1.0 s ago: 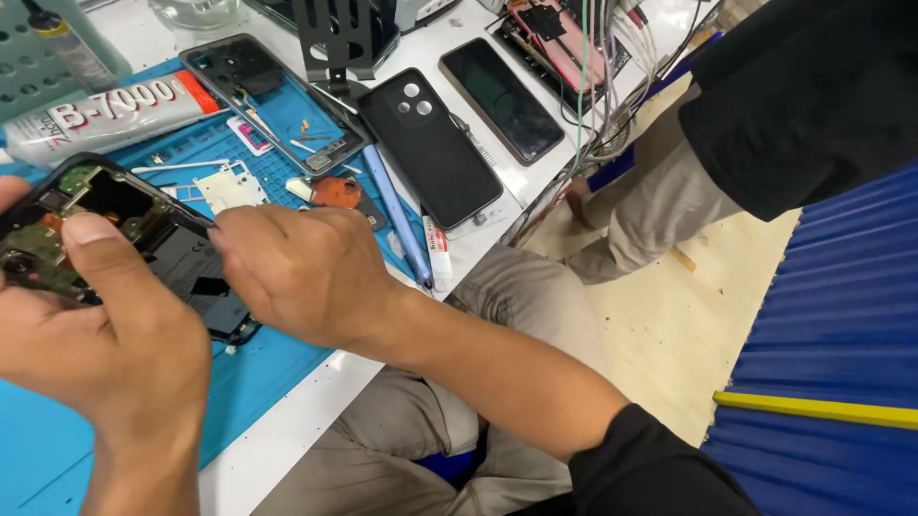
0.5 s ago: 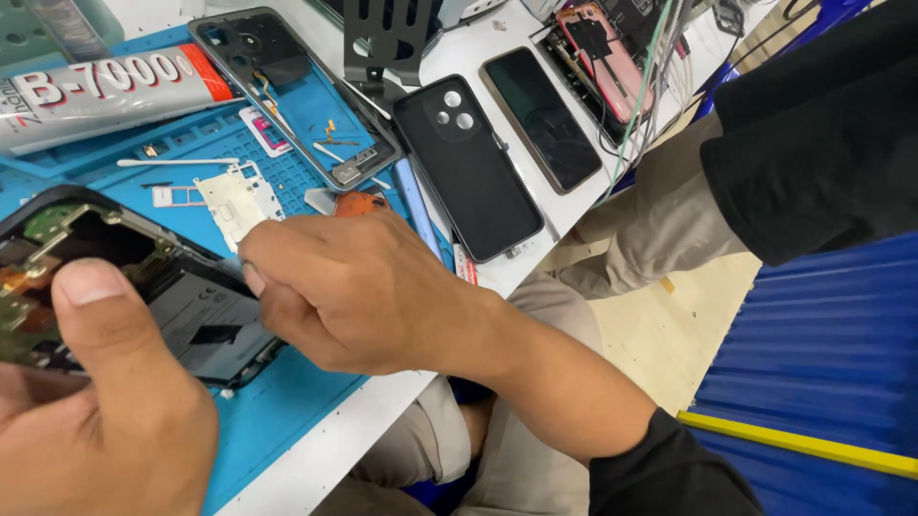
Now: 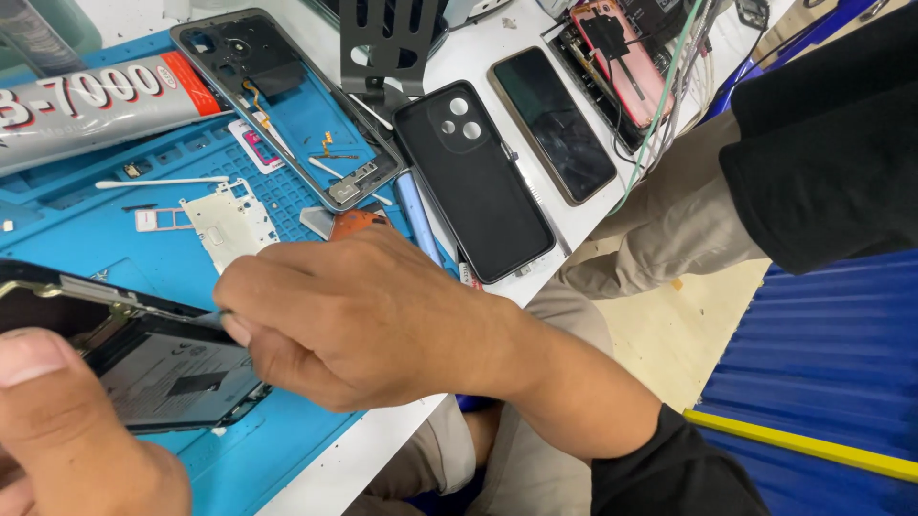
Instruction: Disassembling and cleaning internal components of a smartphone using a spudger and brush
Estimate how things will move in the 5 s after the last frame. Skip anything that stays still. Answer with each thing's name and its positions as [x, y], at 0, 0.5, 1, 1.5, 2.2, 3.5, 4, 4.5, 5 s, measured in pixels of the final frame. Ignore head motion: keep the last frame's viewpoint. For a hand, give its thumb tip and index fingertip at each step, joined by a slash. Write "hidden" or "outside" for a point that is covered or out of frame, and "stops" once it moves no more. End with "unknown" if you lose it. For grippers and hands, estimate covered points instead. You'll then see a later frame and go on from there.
opened smartphone with exposed board and battery: [115, 351] [6, 440] [20, 451] [27, 468] [57, 457] [86, 442] [72, 451] [77, 468] [78, 482]
small thin metal pry tool: [212, 318] [234, 312] [229, 307] [227, 314] [242, 299] [282, 300] [277, 317] [283, 331] [257, 340]
left hand: [34, 332]/[54, 357] outside outside outside outside outside outside outside [12, 410]/outside
right hand: [264, 315]/[256, 310] [263, 306]/[311, 334] [251, 315]/[276, 324] [262, 309]/[297, 337] [277, 305]/[324, 321] [317, 306]/[334, 310] [317, 323]/[344, 333] [305, 332]/[338, 351] [274, 346]/[330, 358]

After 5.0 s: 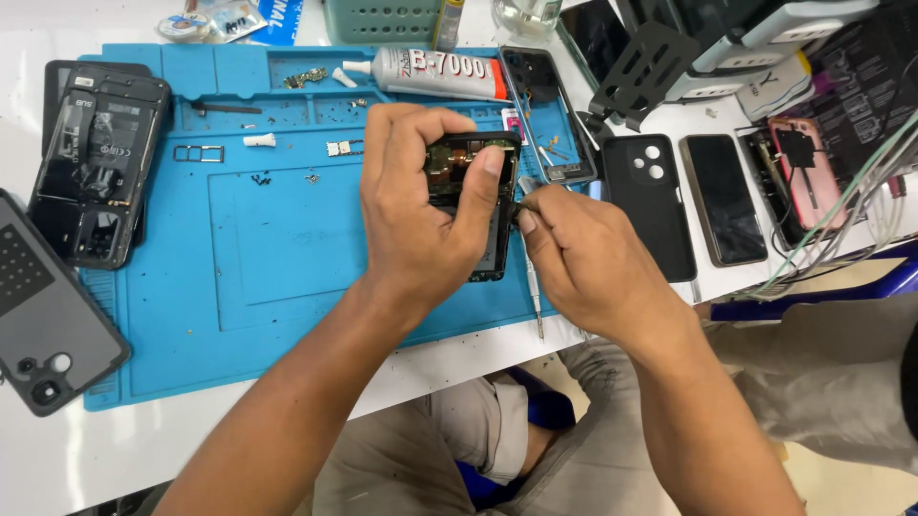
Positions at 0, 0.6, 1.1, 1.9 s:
right hand: [525, 218]/[549, 242] [535, 232]/[542, 247] [533, 235]/[540, 243] [530, 243]/[545, 258]

